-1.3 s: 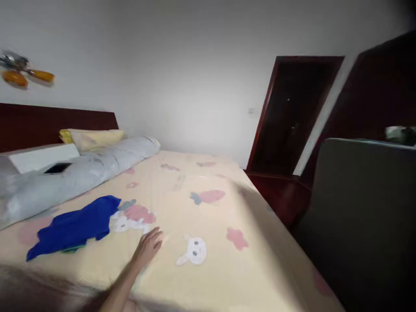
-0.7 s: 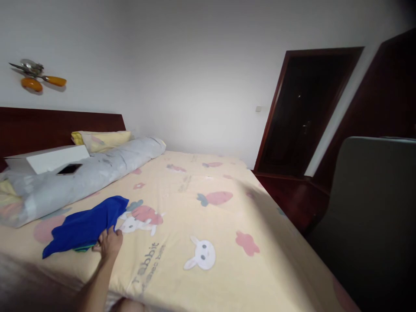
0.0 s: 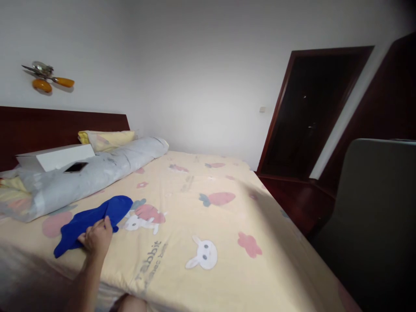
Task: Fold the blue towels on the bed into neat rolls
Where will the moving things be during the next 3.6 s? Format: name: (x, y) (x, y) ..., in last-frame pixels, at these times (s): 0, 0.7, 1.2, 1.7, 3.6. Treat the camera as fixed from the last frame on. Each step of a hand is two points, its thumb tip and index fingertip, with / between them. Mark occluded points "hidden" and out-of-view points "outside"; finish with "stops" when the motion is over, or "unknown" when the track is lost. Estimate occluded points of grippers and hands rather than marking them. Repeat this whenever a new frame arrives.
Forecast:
plain blue towel: (95, 220) (180, 254) (210, 264) (229, 266) (213, 242)
left hand: (107, 218)/(106, 223) (218, 262)/(221, 274) (171, 248)/(171, 250) (204, 265)/(207, 266) (162, 207)/(159, 203)

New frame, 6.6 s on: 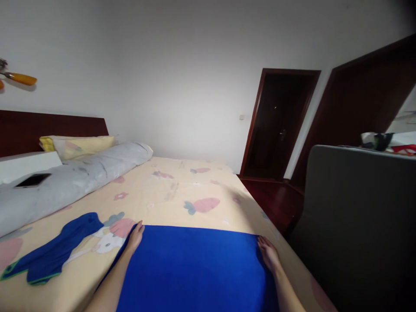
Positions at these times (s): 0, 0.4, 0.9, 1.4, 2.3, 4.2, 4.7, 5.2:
left hand: (145, 224)/(144, 219) (176, 257)/(186, 243) (137, 286)/(150, 264) (132, 287)/(143, 262) (126, 270)/(128, 252) (199, 234)/(202, 229) (203, 230)/(201, 226) (192, 206)/(191, 209)
right hand: (259, 240)/(256, 232) (207, 260)/(200, 246) (253, 290)/(249, 274) (264, 293)/(258, 275) (261, 285)/(260, 271) unknown

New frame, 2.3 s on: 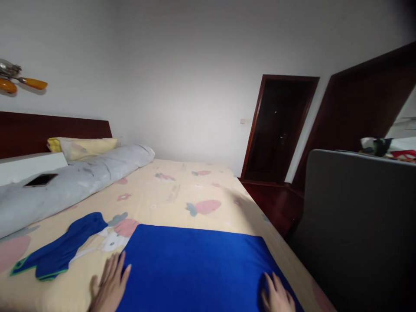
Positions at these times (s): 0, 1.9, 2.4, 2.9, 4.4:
plain blue towel: (198, 264) (199, 265) (196, 265) (204, 261) (191, 230)
left hand: (130, 268)/(132, 251) (201, 235)/(204, 230) (204, 231)/(203, 227) (194, 207)/(194, 210) (156, 190)/(154, 192)

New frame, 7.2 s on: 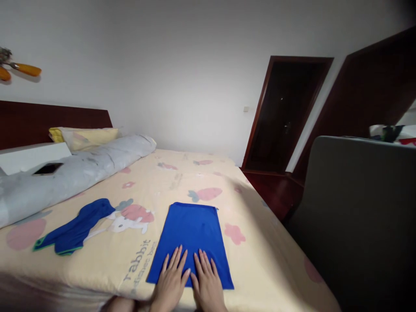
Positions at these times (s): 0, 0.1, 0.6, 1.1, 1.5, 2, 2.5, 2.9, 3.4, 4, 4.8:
left hand: (186, 269)/(188, 250) (181, 270)/(183, 250) (177, 259)/(186, 242) (170, 245)/(168, 232) (185, 239)/(191, 229) (170, 226)/(171, 216) (186, 224)/(188, 216) (173, 215)/(170, 207) (184, 218)/(184, 210) (172, 220)/(172, 211) (147, 281)/(159, 270)
right hand: (191, 272)/(193, 253) (199, 274)/(201, 254) (197, 259)/(194, 243) (213, 249)/(219, 237) (189, 243)/(186, 230) (212, 228)/(215, 219) (193, 227)/(192, 218) (210, 218)/(215, 211) (197, 219)/(198, 212) (206, 222)/(207, 214) (225, 289)/(221, 267)

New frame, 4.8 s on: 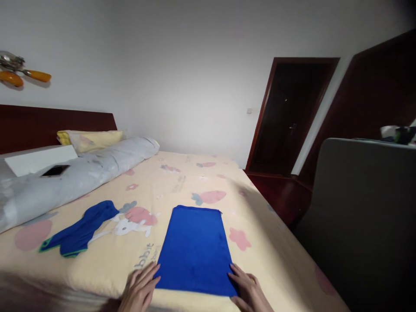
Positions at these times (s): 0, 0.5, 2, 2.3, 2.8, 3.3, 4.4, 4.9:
plain blue towel: (196, 247) (195, 248) (197, 238) (196, 238) (196, 238) (196, 239) (196, 246) (196, 246)
left hand: (150, 286)/(163, 275) (149, 284)/(162, 279) (157, 257)/(167, 246) (190, 276)/(199, 256) (164, 268)/(172, 251) (157, 263)/(173, 252) (154, 263)/(161, 246) (187, 278)/(196, 259)
right hand: (231, 298)/(226, 274) (233, 296)/(225, 286) (227, 267)/(225, 260) (195, 275)/(194, 255) (226, 277)/(221, 256) (231, 270)/(226, 265) (234, 265)/(230, 261) (198, 286)/(199, 261)

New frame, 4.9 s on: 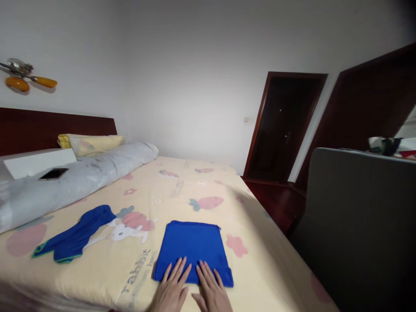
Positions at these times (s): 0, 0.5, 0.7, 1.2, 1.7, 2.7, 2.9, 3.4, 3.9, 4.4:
left hand: (184, 286)/(192, 265) (159, 280)/(169, 260) (152, 273)/(167, 261) (154, 266)/(161, 261) (182, 276)/(192, 255) (155, 267)/(162, 261) (156, 259)/(160, 256) (181, 265)/(190, 247) (164, 263)/(173, 246) (157, 256)/(165, 250)
right hand: (194, 293)/(196, 267) (231, 284)/(222, 267) (230, 277)/(224, 267) (228, 269)/(224, 263) (202, 277)/(196, 258) (226, 269)/(223, 266) unknown

